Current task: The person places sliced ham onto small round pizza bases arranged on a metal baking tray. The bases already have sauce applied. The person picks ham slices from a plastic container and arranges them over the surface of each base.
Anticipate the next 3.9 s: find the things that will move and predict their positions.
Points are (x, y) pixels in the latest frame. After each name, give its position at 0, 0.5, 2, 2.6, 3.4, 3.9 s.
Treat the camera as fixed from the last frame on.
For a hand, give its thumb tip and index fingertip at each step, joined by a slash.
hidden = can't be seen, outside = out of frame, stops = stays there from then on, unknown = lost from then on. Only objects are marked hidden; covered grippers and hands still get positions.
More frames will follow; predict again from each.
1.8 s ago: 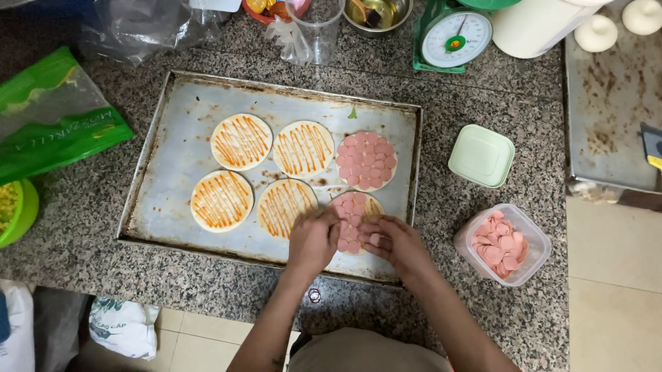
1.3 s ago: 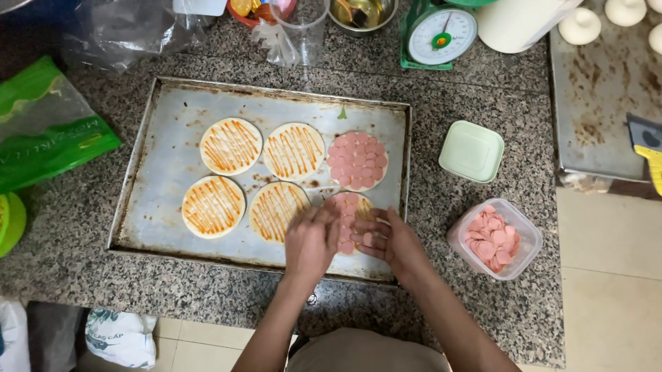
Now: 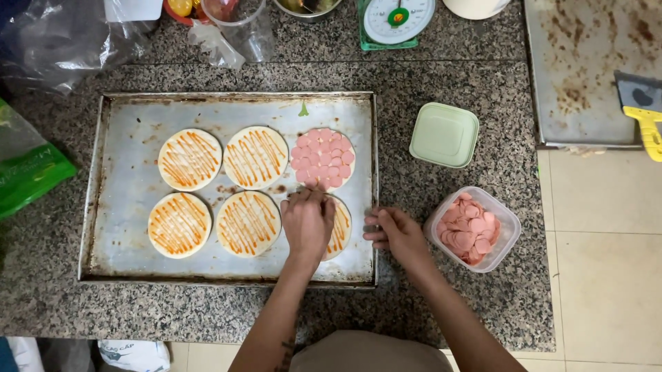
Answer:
small stack of ham slices: hidden hidden (364, 251) (363, 244) (365, 235) (363, 231)
left hand: (332, 202)/(325, 202) (317, 215)/(306, 220) (360, 253)/(358, 251) (360, 248)/(358, 244) (357, 242)/(359, 241) (357, 242)/(359, 240)
right hand: (383, 211)/(373, 211) (450, 203)/(443, 200) (375, 231)/(360, 231) (363, 231)/(358, 230) (360, 221)/(358, 225) (363, 223)/(359, 229)

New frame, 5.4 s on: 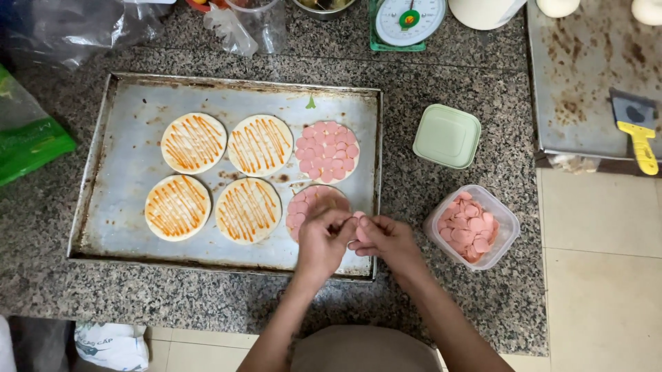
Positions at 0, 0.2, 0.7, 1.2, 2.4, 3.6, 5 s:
left hand: (360, 226)/(357, 220) (328, 213)/(325, 205) (343, 215)/(338, 203) (360, 233)/(360, 223) (342, 227)/(335, 223) (336, 244)/(333, 244) (331, 219)/(331, 217)
right hand: (361, 218)/(356, 223) (368, 222)/(363, 223) (372, 227)/(368, 222) (370, 231)/(364, 225) (374, 232)/(371, 222) (373, 234)/(363, 228) (350, 224)/(351, 215)

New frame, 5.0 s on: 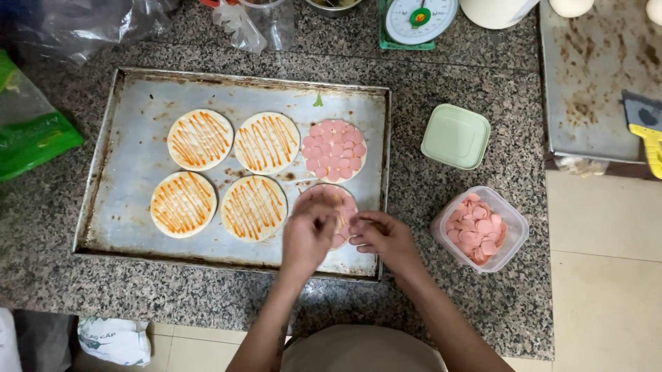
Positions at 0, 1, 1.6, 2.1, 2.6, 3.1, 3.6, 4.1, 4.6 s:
handful of ham slices: hidden hidden (471, 221) (434, 217) (389, 228) (383, 226) (374, 222) (375, 225) (376, 227)
left hand: (338, 219)/(338, 217) (338, 201)/(332, 199) (348, 213)/(345, 208) (407, 221)/(407, 216) (376, 235)/(382, 227) (378, 233)/(381, 229) (368, 222)/(370, 217) (368, 219)/(367, 214) (379, 241)/(377, 222)
right hand: (357, 224)/(358, 215) (423, 210)/(416, 206) (460, 221)/(459, 214) (445, 214)/(431, 204) (391, 214)/(378, 215) (388, 218)/(376, 213) (373, 226)/(368, 222) (383, 221)/(373, 222) (379, 226)/(373, 227)

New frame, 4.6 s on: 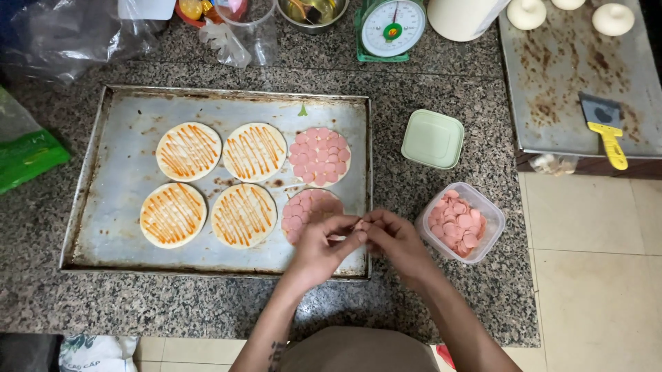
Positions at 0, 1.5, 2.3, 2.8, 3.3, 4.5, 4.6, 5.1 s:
handful of ham slices: (361, 225) (358, 226) (356, 228) hidden hidden (352, 245) (354, 244) (345, 231)
left hand: (365, 237)/(362, 220) (351, 227)/(352, 226) (320, 215)/(324, 210) (325, 214)/(319, 201) (321, 212)/(312, 204) (347, 239)/(349, 234) (345, 235)/(344, 232) (338, 227)/(336, 227)
right hand: (364, 224)/(359, 226) (361, 219)/(356, 227) (356, 224)/(351, 228) (342, 225)/(331, 215) (338, 218)/(331, 210) (342, 216)/(331, 210) (346, 223)/(335, 211) (346, 220)/(334, 222)

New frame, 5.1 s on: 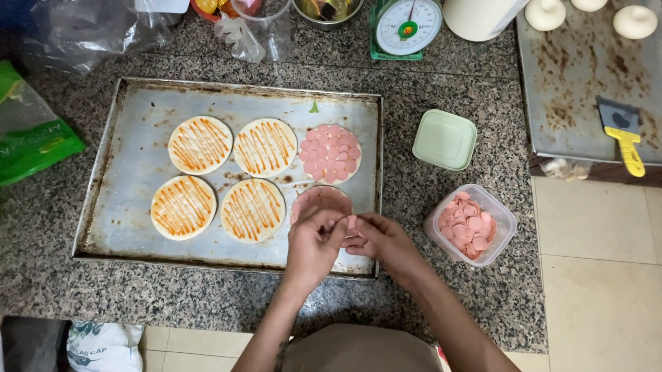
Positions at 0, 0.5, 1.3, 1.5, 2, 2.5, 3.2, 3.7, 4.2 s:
handful of ham slices: (354, 229) (352, 226) (368, 226) (368, 226) (342, 259) (336, 284) (284, 211) (301, 157) (300, 155)
left hand: (346, 226)/(345, 225) (353, 226)/(354, 223) (334, 226)/(330, 226) (332, 223)/(326, 222) (335, 257)/(339, 236) (329, 286)/(331, 285) (217, 193)/(215, 200) (266, 122)/(266, 126) (272, 125)/(264, 129)
right hand: (355, 219)/(343, 220) (351, 224)/(347, 218) (371, 224)/(366, 221) (371, 225)/(367, 221) (344, 255)/(335, 256) (336, 282)/(334, 279) (283, 197)/(277, 194) (298, 140)/(296, 134) (303, 135)/(295, 137)

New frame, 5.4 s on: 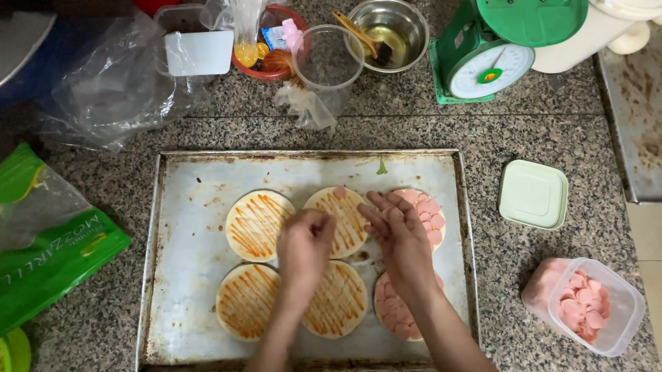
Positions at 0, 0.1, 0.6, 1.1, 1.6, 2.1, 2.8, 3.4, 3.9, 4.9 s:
handful of ham slices: (386, 231) (385, 230) (389, 229) (380, 222) (380, 223) (367, 236) hidden hidden hidden hidden
left hand: (338, 222)/(334, 225) (327, 216)/(323, 219) (340, 209)/(334, 213) (353, 207)/(347, 215) (337, 203)/(331, 213) (361, 233)/(357, 226) (339, 218)/(333, 224) (337, 215)/(329, 222) (377, 276)/(379, 280) (492, 353)/(483, 350)
right hand: (393, 210)/(387, 194) (398, 210)/(391, 201) (393, 219)/(388, 216) (385, 219)/(380, 215) (384, 219)/(381, 217) (367, 226)/(359, 227) (375, 232)/(364, 229) (375, 233)/(362, 231) (487, 277)/(471, 268) (570, 312)/(568, 315)

